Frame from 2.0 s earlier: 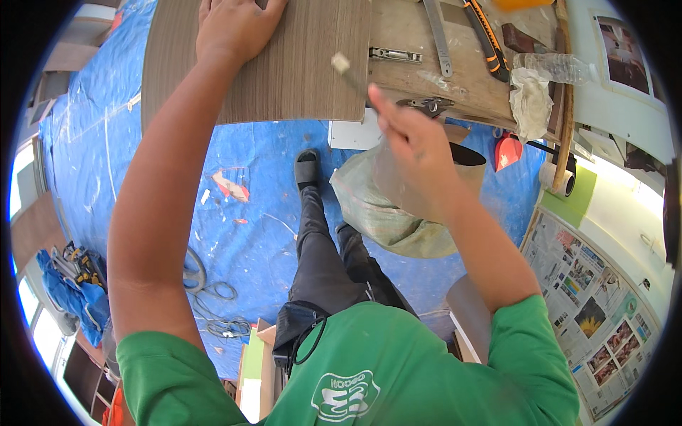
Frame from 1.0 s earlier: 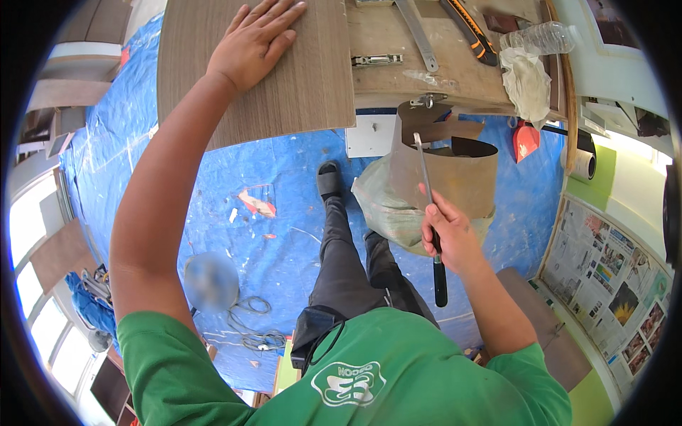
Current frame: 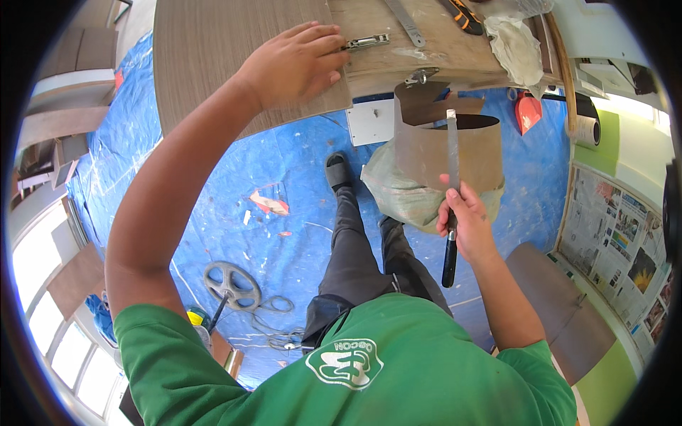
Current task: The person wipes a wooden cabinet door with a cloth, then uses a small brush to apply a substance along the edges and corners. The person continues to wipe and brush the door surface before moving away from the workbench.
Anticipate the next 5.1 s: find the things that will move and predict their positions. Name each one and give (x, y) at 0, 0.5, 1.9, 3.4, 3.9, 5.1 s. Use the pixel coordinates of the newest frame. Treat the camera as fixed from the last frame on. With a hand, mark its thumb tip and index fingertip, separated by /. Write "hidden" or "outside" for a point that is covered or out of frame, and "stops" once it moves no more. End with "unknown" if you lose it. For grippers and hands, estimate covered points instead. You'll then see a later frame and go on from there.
long flat blade with black handle: (454, 194) (459, 202) (473, 277) (413, 115) outside (176, 83)
left hand: (334, 69)/(346, 50) (351, 205)/(358, 194) (223, 187)/(190, 172) (210, 249)/(205, 239) (210, 239)/(208, 234) (164, 132)/(151, 85)
right hand: (451, 189)/(440, 178) (450, 200)/(444, 200) (466, 277)/(464, 275) (392, 183)/(406, 179) (412, 18)/(420, 6) (226, 80)/(226, 66)

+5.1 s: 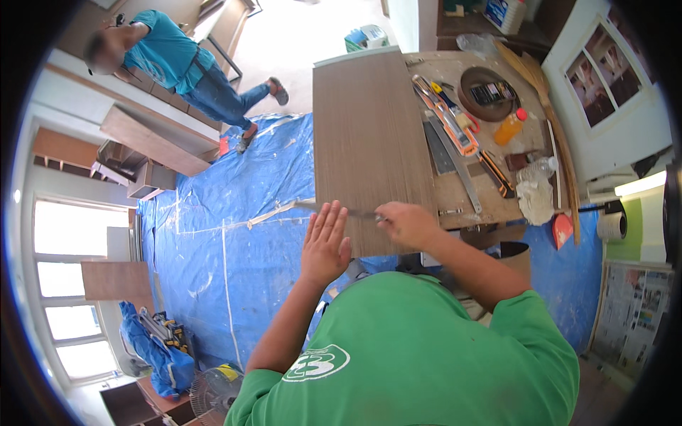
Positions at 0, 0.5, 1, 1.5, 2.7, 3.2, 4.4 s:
long flat blade with black handle: (350, 213) (321, 225) (293, 214) (286, 225) (446, 143) (451, 152) (464, 168)
steel ruler with taped tip: (456, 162) (456, 162) (456, 162) (456, 162) (456, 162) (456, 162) (453, 211)
left hand: (341, 240)/(340, 211) (280, 274)/(254, 256) (285, 246)/(290, 247) (254, 221)/(270, 217) (296, 314)/(291, 307) (307, 319)/(303, 313) (330, 204)/(323, 195)
right hand: (382, 224)/(381, 214) (348, 228)/(350, 223) (328, 221)/(327, 214) (323, 233)/(317, 223) (460, 172)/(468, 171) (457, 182)/(462, 178) (445, 240)/(449, 252)

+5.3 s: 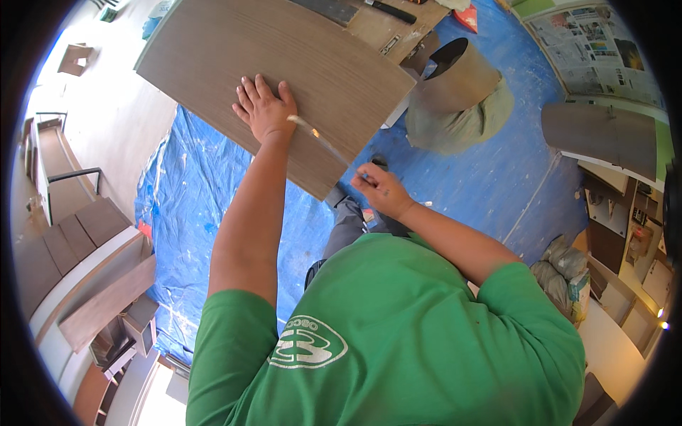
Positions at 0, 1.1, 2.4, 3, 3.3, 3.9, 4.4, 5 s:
steel ruler with taped tip: (335, 152) (381, 125) (414, 88) (435, 76) (444, 79) (443, 70) (426, 72) (434, 82)
right hand: (354, 178)/(356, 182) (383, 144)/(382, 154) (411, 93)/(420, 108) (424, 82)/(427, 96) (420, 81)/(414, 96) (415, 81)/(417, 89) (404, 87)/(405, 91) (411, 92)/(411, 90)

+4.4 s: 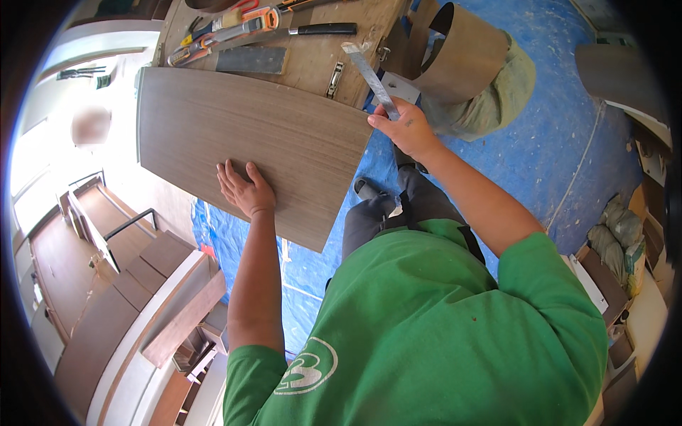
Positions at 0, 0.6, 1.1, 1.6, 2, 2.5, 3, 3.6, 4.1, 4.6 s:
steel ruler with taped tip: (385, 100) (401, 113) (402, 112) (392, 104) (380, 111) (409, 112) (390, 123) (386, 128) (403, 124) (372, 51)
right hand: (371, 119)/(377, 119) (382, 120)/(384, 115) (384, 119)/(386, 114) (372, 110)/(379, 110) (378, 120)/(372, 108) (396, 124)/(397, 127) (375, 118)/(374, 124) (370, 117)/(373, 122) (392, 113)/(389, 121) (366, 58)/(374, 64)

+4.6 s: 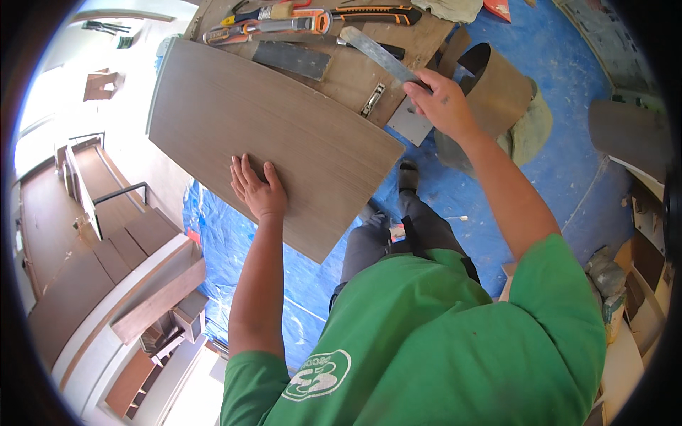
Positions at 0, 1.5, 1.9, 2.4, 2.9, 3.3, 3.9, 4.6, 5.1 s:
steel ruler with taped tip: (413, 80) (423, 159) (421, 157) (428, 157) (428, 157) (417, 182) (405, 186) (410, 181) (409, 187)
right hand: (407, 86)/(412, 93) (415, 158)/(420, 162) (413, 156)/(417, 156) (419, 157)/(423, 161) (413, 153)/(417, 158) (402, 142)/(398, 154) (398, 156)/(395, 166) (403, 152)/(397, 160) (402, 152)/(400, 164)

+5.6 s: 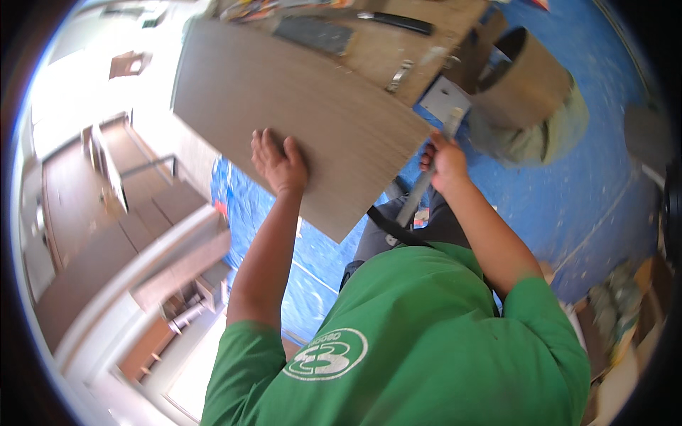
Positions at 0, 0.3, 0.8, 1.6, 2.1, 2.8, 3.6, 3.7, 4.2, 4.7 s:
steel ruler with taped tip: (432, 168) (452, 153) (497, 160) (537, 152) (571, 160) (512, 203) (511, 251) (513, 247) (492, 234) (497, 167)
left hand: (289, 139)/(265, 130) (293, 137)/(269, 128) (283, 151)/(257, 148) (372, 231)/(353, 216) (360, 219)/(363, 208) (361, 216)/(368, 208) (341, 229)/(342, 218) (337, 230)/(336, 222) (327, 262)/(329, 262) (315, 246)/(323, 251)
right hand: (432, 127)/(434, 140) (437, 132)/(438, 112) (478, 142)/(474, 137) (527, 164)/(528, 158) (566, 177)/(570, 180) (508, 219)/(512, 220) (500, 262)/(505, 266) (502, 254)/(506, 256) (486, 241)/(487, 249) (491, 184)/(496, 187)

